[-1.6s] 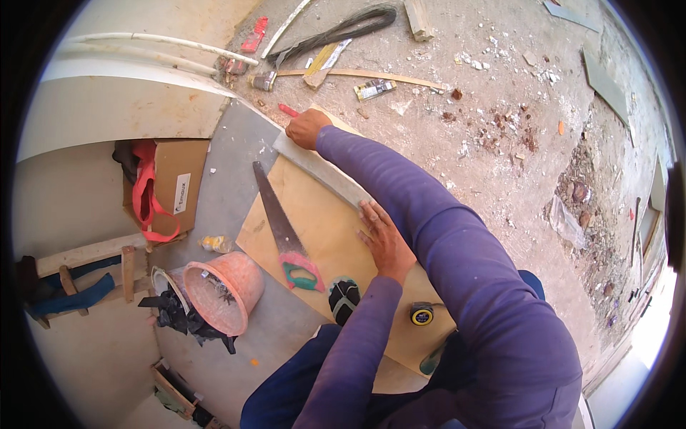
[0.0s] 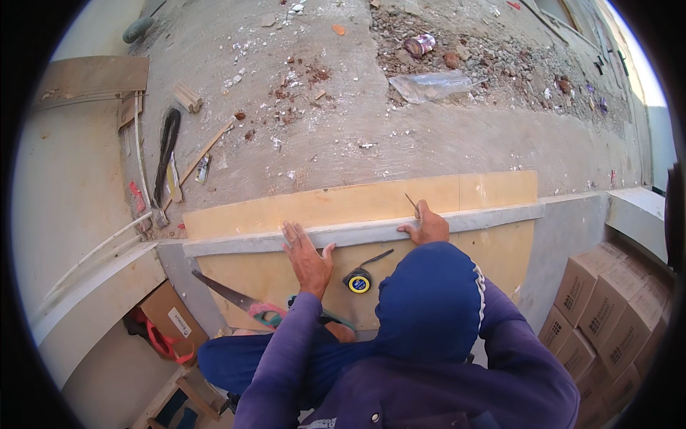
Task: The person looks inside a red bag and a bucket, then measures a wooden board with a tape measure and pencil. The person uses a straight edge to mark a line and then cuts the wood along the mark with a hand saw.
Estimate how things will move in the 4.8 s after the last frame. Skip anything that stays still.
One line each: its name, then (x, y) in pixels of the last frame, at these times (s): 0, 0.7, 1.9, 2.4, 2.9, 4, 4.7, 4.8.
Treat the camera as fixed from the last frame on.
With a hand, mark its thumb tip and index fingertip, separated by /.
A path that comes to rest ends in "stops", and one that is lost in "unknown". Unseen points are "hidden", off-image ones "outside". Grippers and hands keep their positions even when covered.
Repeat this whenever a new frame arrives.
long grey straight edge: (364, 233) (414, 226) (354, 237) (371, 233) (382, 231) (393, 228) stops
thin dark marking pencil: (412, 204) (505, 196) hidden (377, 210) (422, 205) (442, 198) (464, 195) (417, 211)
left hand: (331, 246)/(299, 227) (447, 256)/(456, 246) (441, 248)/(452, 238) (447, 248)/(458, 237) (449, 246)/(466, 231) (445, 244)/(465, 227) (445, 241)/(465, 227) (441, 245)/(462, 230)
right hand: (398, 228)/(419, 213) (505, 203)/(505, 215) (378, 222)/(374, 220) (387, 209)/(389, 208) (439, 210)/(437, 208) (449, 200)/(452, 200) (470, 196)/(473, 196) (425, 211)/(424, 207)

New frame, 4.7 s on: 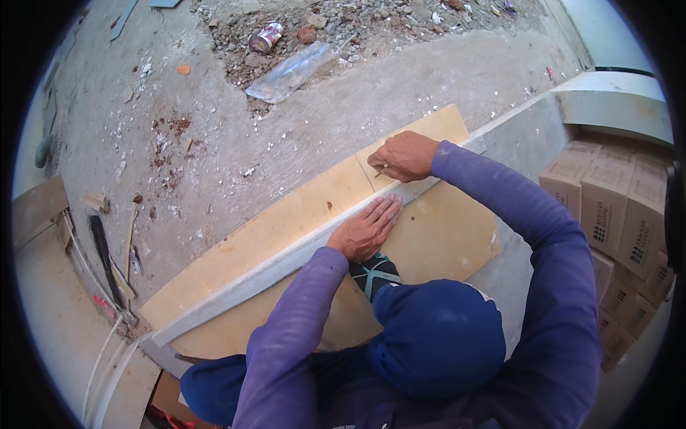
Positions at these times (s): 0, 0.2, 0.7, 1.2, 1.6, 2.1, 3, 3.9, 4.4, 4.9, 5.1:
long grey straight edge: (319, 238) (317, 240) (319, 237) (321, 237) (320, 233) (322, 233) (320, 230) (312, 235) (314, 230) (303, 222) (290, 226)
thin dark marking pencil: (378, 173) (331, 216) (412, 158) (429, 158) (411, 167) (471, 134) (437, 152) (415, 165) (484, 109) (301, 211) (285, 234)
left hand: (382, 232)/(398, 206) (380, 237)/(396, 211) (380, 232)/(399, 206) (379, 234)/(398, 206) (379, 238)/(397, 206) (379, 237)/(398, 207) (375, 240)/(393, 207) (375, 239)/(394, 207) (377, 238)/(395, 205) (289, 288)/(284, 276) (197, 321)/(193, 327)
right hand: (386, 170)/(390, 169) (339, 211)/(338, 207) (414, 161)/(417, 159) (439, 155)/(439, 155) (420, 163)/(425, 158) (471, 132)/(476, 129) (444, 148)/(452, 144) (425, 161)/(430, 158) (491, 112)/(494, 110) (318, 238)/(318, 212) (315, 264)/(300, 236)

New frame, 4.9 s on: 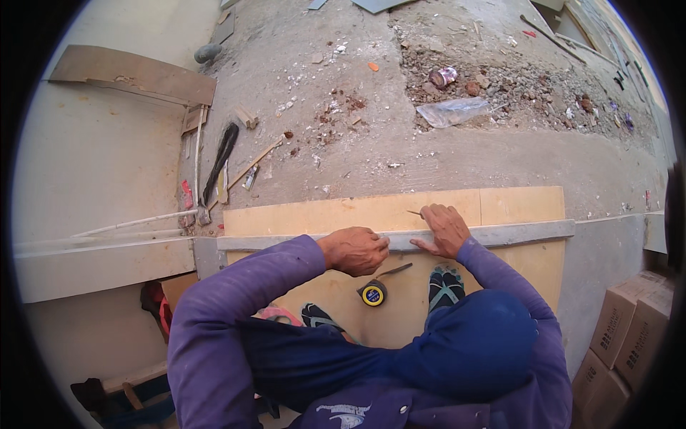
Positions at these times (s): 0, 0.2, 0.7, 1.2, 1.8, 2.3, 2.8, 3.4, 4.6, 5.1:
long grey straight edge: (399, 240) (382, 241) (366, 211) (390, 152) (393, 145) (413, 141) (326, 146) stops
hand saw with red handle: (270, 313) (270, 313) (270, 313) (270, 313) (270, 313) (270, 313) (242, 290) (259, 298) (202, 258) (148, 235)
yellow and black tape measure: (373, 294) (373, 294) (373, 294) (373, 294) (373, 294) (373, 294) (369, 294) (360, 274) (281, 300) (281, 300)
thin dark marking pencil: (416, 213) (391, 227) hidden hidden (395, 136) (388, 151) (381, 166) stops
left hand: (374, 263)/(377, 252) (281, 241)/(272, 243) (311, 295)/(300, 303) (312, 303)/(302, 311) (312, 300)/(302, 309) (314, 294)/(303, 304) (259, 284)/(256, 289) (260, 304)/(249, 309) (214, 251)/(218, 257) (160, 206)/(172, 210)
right hand: (419, 238)/(430, 218) (401, 262)/(405, 231) (411, 225)/(415, 202) (405, 166)/(407, 145) (405, 156)/(404, 138) (381, 155)/(378, 141) (375, 300)/(362, 288) (379, 281)/(353, 264) (248, 286)/(224, 266) (179, 240)/(177, 225)

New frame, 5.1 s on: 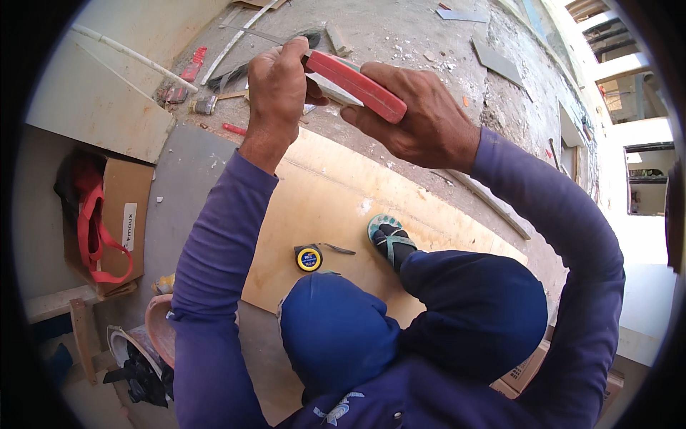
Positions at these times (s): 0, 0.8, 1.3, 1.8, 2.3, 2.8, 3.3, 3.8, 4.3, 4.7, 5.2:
hand saw with red handle: (308, 57) (307, 150) (296, 161) (296, 160) (294, 159) (297, 155) (295, 161) (279, 152) (282, 152) (258, 140) (264, 149)
plywood board: (364, 236) (364, 236) (328, 235) (329, 238) (328, 236) (327, 237) stops
left hand: (301, 40)/(312, 63) (220, 167)/(211, 171) (240, 153)/(232, 165) (240, 151)/(233, 166) (240, 153)/(234, 168) (240, 152)/(234, 166) (240, 151)/(235, 167) (240, 151)/(235, 166) (248, 165)/(234, 167) (254, 171)/(231, 169) (254, 173)/(230, 173)
right hand: (346, 116)/(363, 96) (337, 178)/(328, 152) (335, 185)/(327, 163) (336, 186)/(327, 163) (335, 184)/(326, 164) (333, 179)/(324, 160) (333, 181)/(325, 161) (319, 176)/(311, 156) (317, 175)/(310, 156) (295, 163)/(290, 147) (302, 170)/(297, 154)

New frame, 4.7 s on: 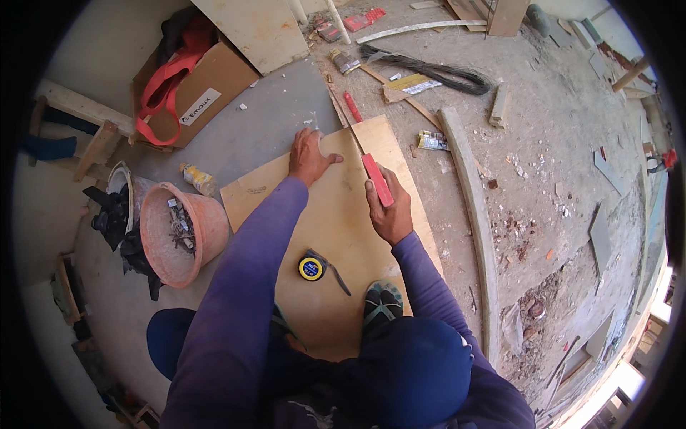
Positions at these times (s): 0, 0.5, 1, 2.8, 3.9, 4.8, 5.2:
hand saw with red handle: (358, 144) (356, 156) (359, 167) (362, 151) (371, 202) (367, 177) (380, 195)
left hand: (337, 158)/(319, 139) (336, 160)/(316, 142) (333, 160)/(314, 142) (335, 152)/(318, 138) (324, 153)/(308, 140) (330, 151)/(314, 138) (330, 151)/(314, 138)
right hand: (371, 192)/(379, 173) (371, 203)/(379, 185) (374, 212)/(379, 196) (372, 189)/(379, 179) (381, 248)/(389, 230) (376, 218)/(383, 205) (386, 242)/(393, 227)

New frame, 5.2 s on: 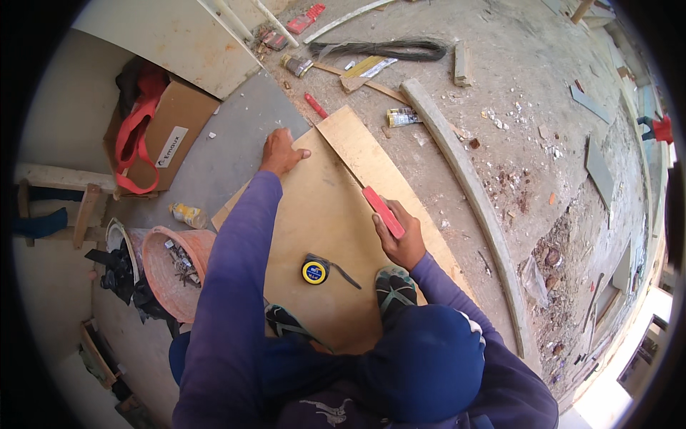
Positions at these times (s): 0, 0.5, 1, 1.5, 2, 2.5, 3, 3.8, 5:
hand saw with red handle: (359, 182) (359, 185) (364, 194) (372, 204) (379, 220) (384, 227) (395, 243) (371, 209) (353, 193)
left hand: (304, 154)/(286, 146) (304, 154)/(287, 145) (304, 153)/(287, 144) (303, 154)/(286, 146) (301, 154)/(284, 146) (300, 154)/(283, 146) (299, 156)/(282, 148) (289, 214)/(277, 191) (322, 300)/(279, 267)
right hand: (377, 227)/(381, 210) (377, 226)/(381, 210) (386, 236)/(390, 219) (392, 246)/(395, 229) (397, 262)/(403, 243) (405, 272)/(411, 252) (414, 284)/(419, 267) (391, 247)/(393, 221) (371, 225)/(372, 212)

